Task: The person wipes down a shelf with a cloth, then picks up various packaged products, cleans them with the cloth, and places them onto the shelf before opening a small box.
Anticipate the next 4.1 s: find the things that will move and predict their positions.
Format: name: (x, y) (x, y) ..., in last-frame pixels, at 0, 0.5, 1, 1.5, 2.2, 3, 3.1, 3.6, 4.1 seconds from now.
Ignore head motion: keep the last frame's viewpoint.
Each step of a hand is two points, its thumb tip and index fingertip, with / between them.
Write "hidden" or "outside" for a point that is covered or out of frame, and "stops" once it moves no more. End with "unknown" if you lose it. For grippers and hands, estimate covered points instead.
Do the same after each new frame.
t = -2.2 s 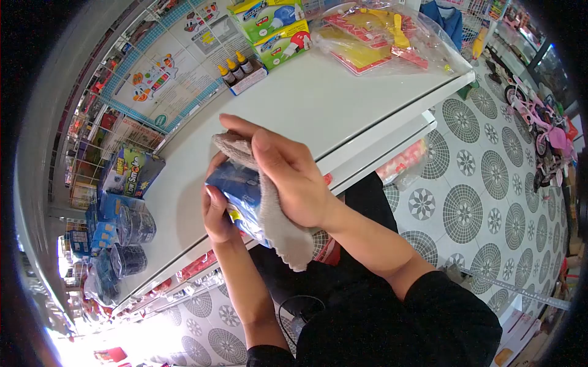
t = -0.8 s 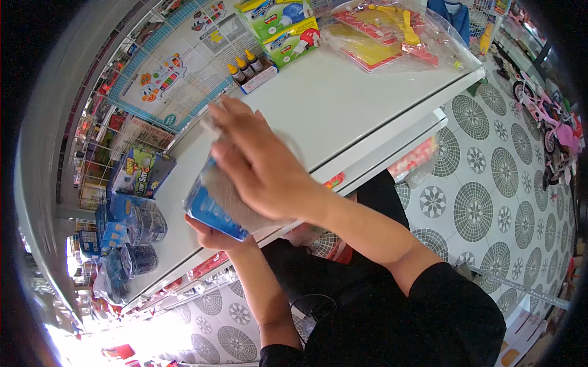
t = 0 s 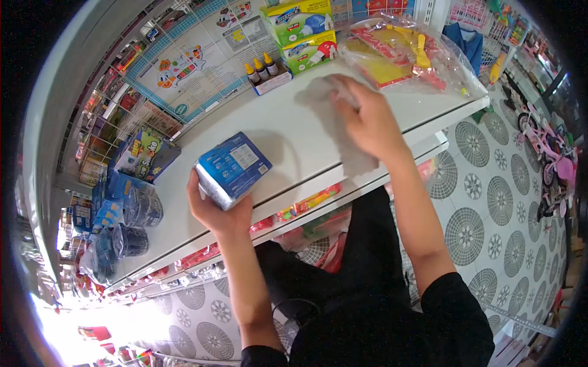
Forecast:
gray cleaning cloth: (349, 138) (358, 123) (358, 126) (357, 124) (360, 126) (362, 131) (362, 133) (314, 197) (314, 170)
small blue plastic-wrapped box: (231, 170) (216, 108) (224, 96) (228, 89) stops
Low Smoke mosquito coil box: (147, 154) (147, 154) (147, 154) (147, 154) (175, 133) (270, 163) (266, 164) (251, 166) (248, 171)
left hand: (187, 176)/(205, 152) (225, 95)/(194, 97) (234, 106)/(207, 89) (230, 105)/(203, 84) (160, 134)/(146, 116) (256, 141)/(245, 131) (246, 159)/(223, 141) (272, 206)/(207, 173) (274, 208)/(203, 173)
right hand: (337, 107)/(332, 86) (355, 92)/(353, 79) (354, 92)/(353, 80) (353, 92)/(354, 78) (352, 93)/(353, 80) (353, 97)/(354, 91) (349, 97)/(352, 93) (269, 158)/(269, 133) (251, 143)/(242, 125)

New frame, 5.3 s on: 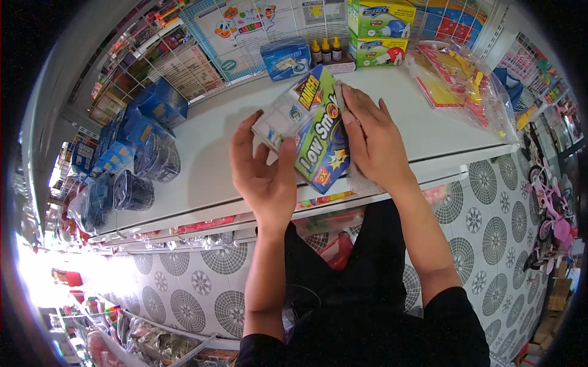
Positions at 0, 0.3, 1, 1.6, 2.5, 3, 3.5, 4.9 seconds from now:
gray cleaning cloth: (360, 179) (352, 170) (333, 224) (364, 260) (352, 218) (342, 240) (391, 158) (394, 193)
Low Smoke mosquito coil box: (305, 130) (303, 164) (259, 188) (297, 212) (284, 190) (285, 177) (343, 231) (326, 220)
left hand: (294, 144)/(259, 118) (272, 171)/(242, 143) (186, 209)/(176, 188) (233, 196)/(227, 177) (216, 206)/(215, 189) (251, 201)/(254, 180) (327, 260)/(325, 221) (282, 293)/(286, 212)
right hand: (348, 116)/(347, 90) (359, 107)/(355, 68) (338, 213)/(329, 174) (368, 226)/(353, 183) (344, 236)/(355, 176) (345, 254)/(345, 199) (413, 170)/(381, 140) (384, 191)/(372, 150)

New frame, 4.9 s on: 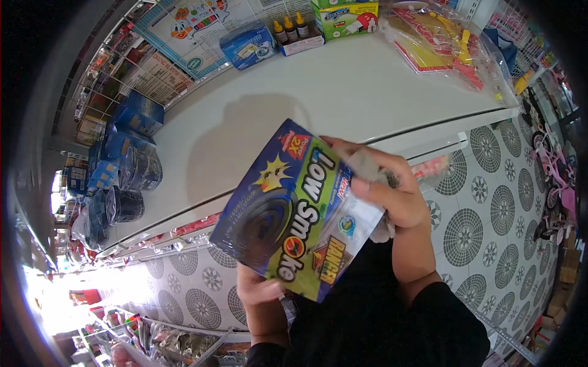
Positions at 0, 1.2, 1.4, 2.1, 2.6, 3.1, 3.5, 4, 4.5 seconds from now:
gray cleaning cloth: (370, 174) (373, 235) (323, 211) (311, 275) (306, 299) (288, 252) (390, 117) stops
Low Smoke mosquito coil box: (296, 213) (308, 221) (332, 272) (278, 271) (239, 244) (240, 195) (188, 96) (190, 68) (193, 65)
left hand: (254, 294)/(255, 208) (249, 195)/(262, 166) (268, 209)/(281, 174) (234, 209)/(251, 162) (260, 240)/(231, 195) (239, 208)/(208, 181) (171, 108)/(162, 103) (172, 74)/(163, 76) (184, 86)/(173, 83)
right hand: (357, 174)/(340, 128) (294, 333)/(271, 277) (355, 295)/(361, 115) (315, 311)/(282, 201) (285, 276)/(272, 255) (293, 225)/(262, 202) (372, 68)/(366, 55) (372, 62)/(363, 60) (371, 64)/(363, 60)

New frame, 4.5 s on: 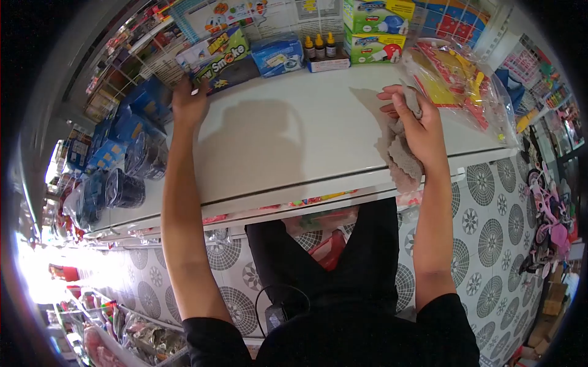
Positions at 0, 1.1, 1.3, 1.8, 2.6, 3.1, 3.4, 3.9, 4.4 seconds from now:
clear tub with dark blue lid: (146, 157) (215, 127) (286, 90) (358, 76) (354, 78) (370, 77) (388, 72) (396, 70) (397, 65)
clear tub with dark blue lid: (125, 190) (125, 190) (125, 190) (125, 190) (132, 187) (272, 96) (326, 75) (346, 64) (350, 63)
left hand: (206, 82)/(195, 76) (232, 134)/(199, 115) (305, 113)/(280, 82) (341, 108)/(322, 68) (143, 190)/(116, 196) (292, 122)/(250, 89) (339, 96)/(309, 64) (353, 79)/(333, 62) (354, 83)/(329, 62)
right hand: (395, 96)/(387, 91) (395, 120)/(410, 103) (413, 115)/(427, 103) (418, 114)/(430, 105) (363, 108)/(382, 69) (363, 105)/(393, 77) (371, 94)/(402, 84) (388, 87)/(409, 87) (387, 82)/(407, 72)

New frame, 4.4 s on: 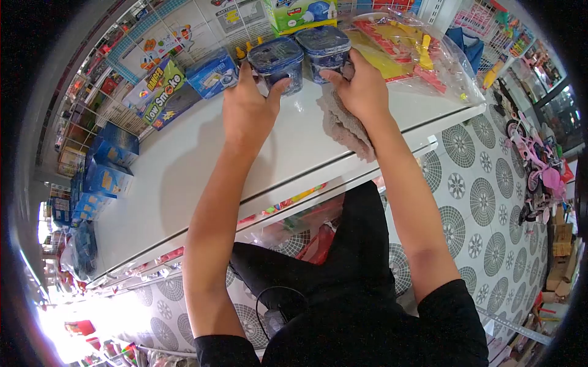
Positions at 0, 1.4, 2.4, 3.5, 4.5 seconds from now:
gray cleaning cloth: (345, 124) (359, 116) (379, 117) (217, 238) (115, 290)
clear tub with dark blue lid: (324, 52) (299, 59) stops
clear tub with dark blue lid: (277, 64) (253, 77) stops
tall blue carton with orange lettering: (108, 177) (108, 177) (108, 177) (103, 173) (117, 284)
left hand: (286, 83)/(257, 68) (240, 318)/(250, 318) (177, 306)/(190, 307) (112, 186)/(85, 181) (104, 288)/(105, 263)
right hand: (322, 71)/(342, 56) (357, 72)/(364, 66) (382, 76)/(394, 69) (214, 214)/(224, 194) (115, 307)/(111, 264)

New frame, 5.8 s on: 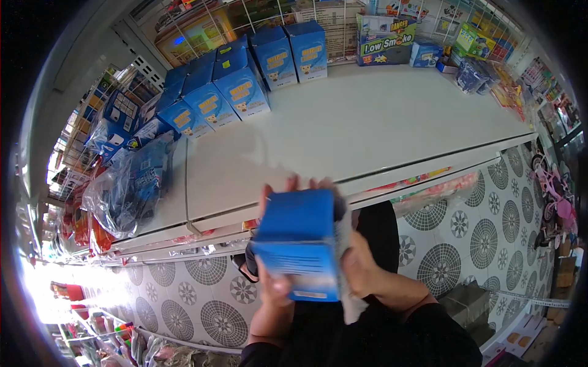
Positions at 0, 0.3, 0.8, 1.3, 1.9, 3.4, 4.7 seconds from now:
gray cleaning cloth: (345, 257) (345, 242) (336, 221) (351, 136) stops
tall blue carton with orange lettering: (297, 243) (303, 220) (302, 244) (314, 234) (321, 246) (362, 243) (320, 239)
left hand: (294, 277)/(274, 186) (273, 242)/(273, 210) (319, 286)/(289, 226) (325, 260)/(267, 204) (312, 252)/(284, 221) outside (300, 251)/(289, 225)
right hand: (354, 249)/(325, 197) (340, 253)/(311, 239) (337, 227)/(313, 188) (332, 157)/(344, 97) (336, 268)/(321, 228) (346, 260)/(352, 204) (333, 262)/(324, 222)

